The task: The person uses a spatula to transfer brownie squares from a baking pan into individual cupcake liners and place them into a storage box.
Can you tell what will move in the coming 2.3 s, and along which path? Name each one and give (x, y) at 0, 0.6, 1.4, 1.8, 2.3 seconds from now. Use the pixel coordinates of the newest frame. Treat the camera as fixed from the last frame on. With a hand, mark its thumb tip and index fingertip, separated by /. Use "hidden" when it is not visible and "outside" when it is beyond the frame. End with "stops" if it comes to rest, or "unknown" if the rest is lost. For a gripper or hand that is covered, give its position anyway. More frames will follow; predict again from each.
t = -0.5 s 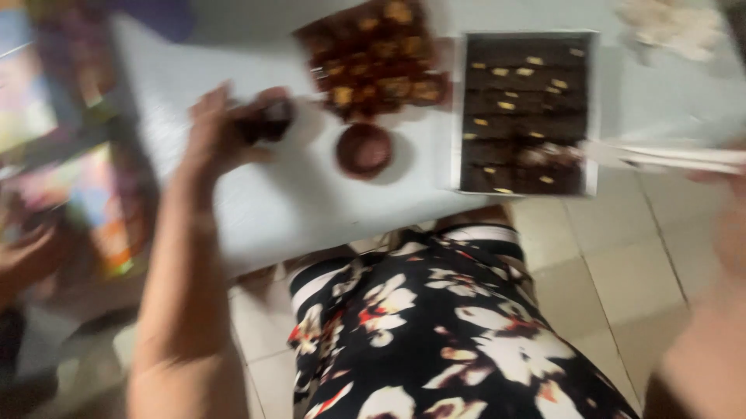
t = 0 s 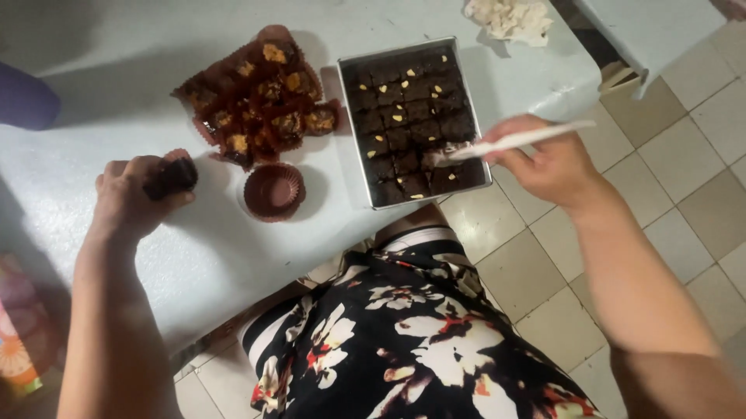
white plastic spatula: (507, 143) (501, 139) (395, 120) (454, 103) (429, 112)
empty brown cupcake liner: hidden hidden (263, 189) (244, 208) (328, 228)
left hand: (187, 200)/(163, 164) (261, 194)/(237, 189) (238, 202)/(235, 197) (219, 202)/(212, 187) (310, 219)/(314, 209)
right hand: (489, 157)/(486, 144) (475, 146)/(476, 145) (374, 137)/(391, 146) (414, 118)/(423, 109) (416, 133)/(413, 138)

